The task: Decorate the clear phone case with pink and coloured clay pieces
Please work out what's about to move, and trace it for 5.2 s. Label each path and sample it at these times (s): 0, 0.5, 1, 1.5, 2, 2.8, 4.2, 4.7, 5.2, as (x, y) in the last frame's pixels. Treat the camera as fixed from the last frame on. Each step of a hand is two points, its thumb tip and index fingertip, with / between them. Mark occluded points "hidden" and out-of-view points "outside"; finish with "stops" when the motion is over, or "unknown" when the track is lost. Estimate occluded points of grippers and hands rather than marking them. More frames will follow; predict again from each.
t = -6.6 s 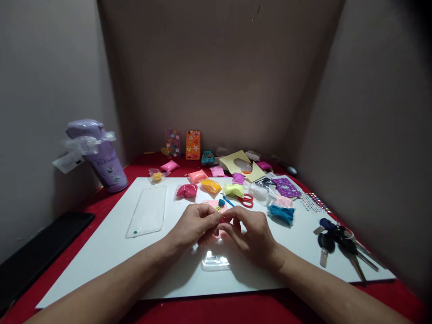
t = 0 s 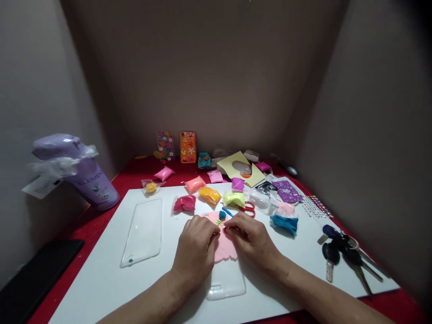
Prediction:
left hand: (214, 232)/(217, 239) (217, 244)/(218, 254) stops

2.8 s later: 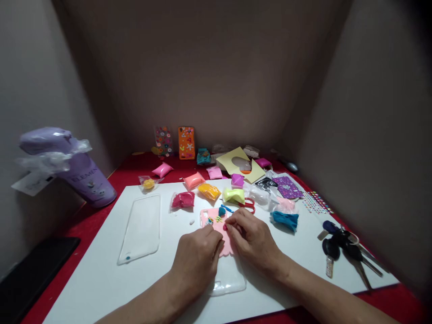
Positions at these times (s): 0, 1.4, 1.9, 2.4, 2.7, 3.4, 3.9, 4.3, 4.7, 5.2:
left hand: (218, 241)/(218, 250) (218, 241)/(217, 252) (217, 241)/(217, 250) (217, 241)/(217, 251) (217, 241)/(217, 252) (217, 241)/(217, 251) (217, 241)/(217, 251) (217, 240)/(219, 248) (207, 223)/(214, 220) (215, 238)/(220, 241)

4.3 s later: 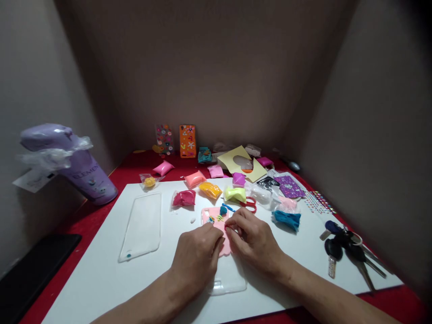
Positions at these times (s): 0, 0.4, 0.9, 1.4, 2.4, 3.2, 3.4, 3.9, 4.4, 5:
left hand: (218, 238)/(219, 247) (208, 221)/(215, 219) (216, 237)/(221, 240) (217, 236)/(221, 242) (221, 234)/(227, 234) (223, 236)/(232, 234) (224, 236)/(229, 235) stops
right hand: (232, 228)/(228, 230) (234, 227)/(229, 229) (232, 230)/(229, 231) (231, 232)/(228, 234) (231, 226)/(229, 231) (227, 231)/(230, 238) stops

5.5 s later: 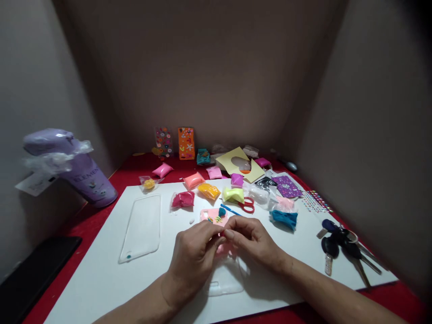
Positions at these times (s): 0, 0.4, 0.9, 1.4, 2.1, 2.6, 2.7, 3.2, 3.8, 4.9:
red-handled scissors: (244, 204) (244, 204) (244, 204) (244, 204) (244, 204) (242, 208) (241, 208) (251, 213) (255, 237) (263, 289)
small red clay piece: (222, 234) (222, 234) (222, 234) (222, 234) (221, 234) (219, 232) (219, 233) (218, 232) (219, 232) (224, 245)
left hand: (223, 236)/(227, 236) (223, 236)/(227, 235) (223, 237)/(229, 233) (222, 236)/(228, 236) (222, 236)/(224, 236) (220, 234)/(219, 237) (219, 234)/(219, 238) (219, 232)/(217, 235) (221, 234)/(221, 236) (221, 233)/(218, 249)
right hand: (225, 230)/(227, 239) (225, 231)/(228, 239) (225, 231)/(229, 241) (225, 231)/(227, 241) (232, 217)/(234, 227) (246, 206)/(245, 208) (246, 206)/(244, 207) (259, 215)/(250, 210) (260, 247)/(248, 239) (279, 306)/(257, 296)

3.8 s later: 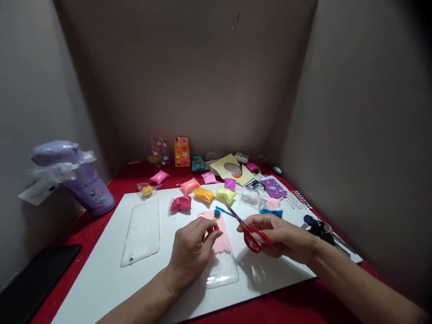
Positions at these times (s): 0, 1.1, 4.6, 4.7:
red-handled scissors: (246, 229) (253, 267) (280, 251) (256, 223)
small red clay piece: (216, 229) (220, 238) hidden hidden
left hand: (218, 230)/(218, 231) (218, 228)/(215, 242) (189, 223)/(187, 228) (189, 223)/(188, 228)
right hand: (251, 237)/(241, 233) (266, 281)/(250, 278) (286, 258)/(267, 245) (266, 230)/(254, 231)

